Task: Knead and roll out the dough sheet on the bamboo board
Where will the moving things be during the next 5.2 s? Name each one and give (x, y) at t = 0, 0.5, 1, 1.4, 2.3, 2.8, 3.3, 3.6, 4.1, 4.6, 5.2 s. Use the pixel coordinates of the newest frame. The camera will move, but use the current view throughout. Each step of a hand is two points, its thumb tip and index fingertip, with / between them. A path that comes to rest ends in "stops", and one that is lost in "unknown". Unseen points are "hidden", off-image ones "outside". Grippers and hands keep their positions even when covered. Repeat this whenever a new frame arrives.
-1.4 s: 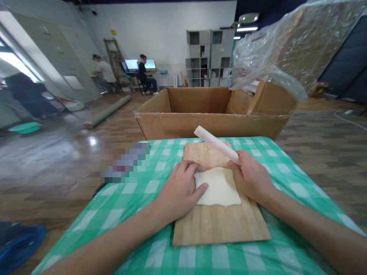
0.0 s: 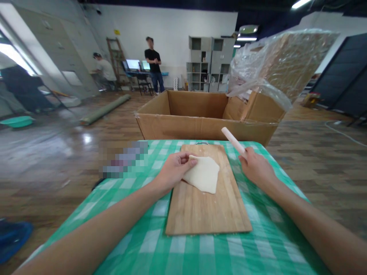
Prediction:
pale dough sheet: (202, 173) (208, 188) (205, 191) (202, 181) (209, 189) (206, 186) (211, 179) (213, 172) (212, 179) (209, 187) (217, 193)
wooden rolling pin: (239, 147) (232, 160) (243, 157) (245, 176) (232, 162) stops
left hand: (201, 161)/(198, 160) (210, 170)/(207, 168) (206, 172)/(205, 173) (202, 165)/(199, 167) (211, 174)/(211, 169) (207, 168)/(206, 171) (203, 163)/(202, 164) (209, 170)/(208, 174) (201, 159)/(205, 170) (200, 158)/(198, 174) (213, 172)/(212, 178)
right hand: (241, 157)/(244, 156) (220, 170)/(221, 170) (231, 161)/(238, 173) (233, 173)/(244, 183) (215, 178)/(211, 167) (214, 175)/(214, 178) (216, 172)/(217, 181) (217, 167)/(217, 171) (214, 172)/(213, 177) (215, 178)/(212, 189) (212, 168)/(211, 174)

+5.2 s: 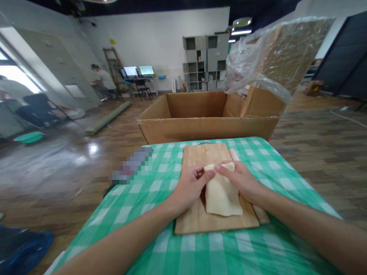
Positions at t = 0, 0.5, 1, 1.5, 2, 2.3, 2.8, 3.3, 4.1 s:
pale dough sheet: (222, 191) (216, 187) (214, 189) (214, 189) (214, 189) (214, 190) (215, 193) (220, 193) (217, 203)
left hand: (217, 171)/(216, 176) (212, 168)/(214, 168) (212, 168)/(215, 168) (210, 168)/(215, 170) (210, 168)/(215, 169) (210, 168)/(215, 170) (213, 169)/(217, 173) (217, 174)/(218, 175) (217, 179)/(213, 187)
right hand: (215, 167)/(215, 173) (219, 164)/(217, 171) (215, 185)/(212, 182) (218, 186)/(213, 183) (217, 185)/(214, 184) (216, 185)/(213, 184) (215, 174)/(215, 182) (215, 170)/(214, 174) (209, 179)/(215, 185)

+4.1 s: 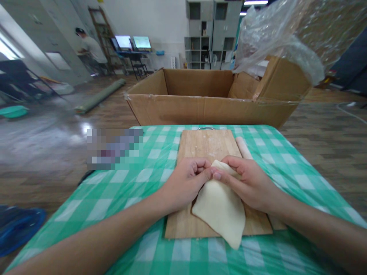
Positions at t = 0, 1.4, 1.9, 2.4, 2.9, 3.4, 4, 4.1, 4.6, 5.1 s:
pale dough sheet: (221, 203) (221, 204) (221, 207) (222, 202) (212, 203) (211, 203) (206, 191) (205, 192) (215, 196) (219, 189)
left hand: (223, 173)/(216, 182) (220, 165)/(222, 182) (220, 166)/(216, 183) (219, 168)/(213, 186) (211, 158)/(209, 174) (213, 159)/(211, 171) (201, 151)/(199, 164) (203, 151)/(200, 164) (214, 159)/(213, 175) (210, 155)/(207, 172)
right hand: (212, 173)/(218, 180) (219, 162)/(221, 180) (218, 162)/(221, 179) (222, 159)/(226, 179) (211, 173)/(217, 188) (213, 171)/(220, 186) (214, 164)/(220, 180) (215, 165)/(221, 182) (218, 160)/(223, 177) (224, 153)/(223, 165)

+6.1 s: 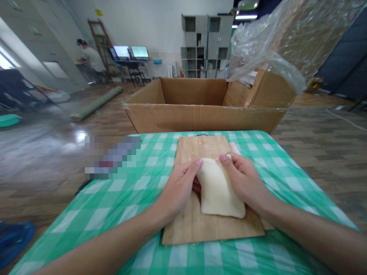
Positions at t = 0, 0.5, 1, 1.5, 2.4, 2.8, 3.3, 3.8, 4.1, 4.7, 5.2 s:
pale dough sheet: (220, 189) (220, 192) (207, 198) (208, 186) (217, 192) (204, 183) (196, 172) (202, 167) (201, 167) (196, 165) (193, 167)
left hand: (204, 160)/(206, 178) (213, 167)/(218, 177) (205, 159)/(203, 180) (198, 155)/(200, 174) (207, 162)/(210, 175) (191, 153)/(198, 162) (185, 148)/(191, 153) (189, 149)/(193, 161) (187, 146)/(182, 171) (190, 148)/(192, 159) (189, 146)/(188, 161)
right hand: (219, 156)/(220, 171) (214, 165)/(212, 170) (205, 182)/(206, 188) (215, 165)/(209, 178) (217, 149)/(214, 166) (206, 148)/(204, 164) (192, 157)/(193, 155) (203, 147)/(200, 154) (203, 148)/(202, 157) (186, 172)/(187, 160) (182, 186)/(185, 175)

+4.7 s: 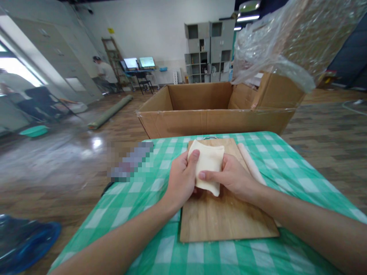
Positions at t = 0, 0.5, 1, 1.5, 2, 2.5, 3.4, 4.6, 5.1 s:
pale dough sheet: (208, 167) (204, 169) (195, 161) (192, 155) (196, 163) (211, 164) (219, 183) (219, 179) (219, 179)
wooden rolling pin: (255, 173) (255, 173) (255, 173) (255, 173) (255, 173) (255, 173) (255, 173) (215, 170) (217, 162)
left hand: (201, 151)/(203, 162) (200, 150)/(199, 163) (194, 141)/(194, 150) (191, 138)/(189, 151) (197, 145)/(197, 153) (195, 171)/(203, 168) (221, 189)/(208, 163) (207, 169)/(203, 158) (206, 153)/(202, 151)
right hand: (199, 174)/(199, 162) (196, 187)/(197, 177) (201, 176)/(197, 179) (202, 175)/(206, 178) (209, 157)/(210, 164) (235, 176)/(225, 169) (226, 178)/(219, 153) (231, 176)/(225, 166) (223, 151)/(221, 149)

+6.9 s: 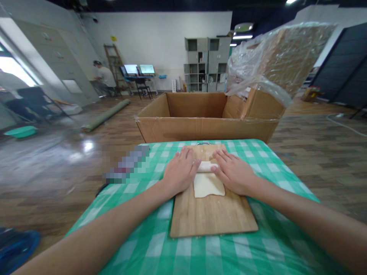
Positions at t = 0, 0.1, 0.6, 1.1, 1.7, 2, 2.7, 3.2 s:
wooden rolling pin: (206, 167) (206, 166) (206, 161) (205, 160) (204, 158) (208, 167) (210, 156) (209, 160)
left hand: (199, 161)/(193, 151) (199, 156)/(193, 148) (199, 150)/(194, 143) (198, 151)/(192, 146) unknown
right hand: (213, 168)/(214, 156) (211, 162)/(213, 155) (208, 153)/(210, 148) (208, 154)/(206, 149) (205, 150)/(207, 144) (215, 169)/(214, 153) (216, 154)/(214, 150) (214, 158)/(219, 148)

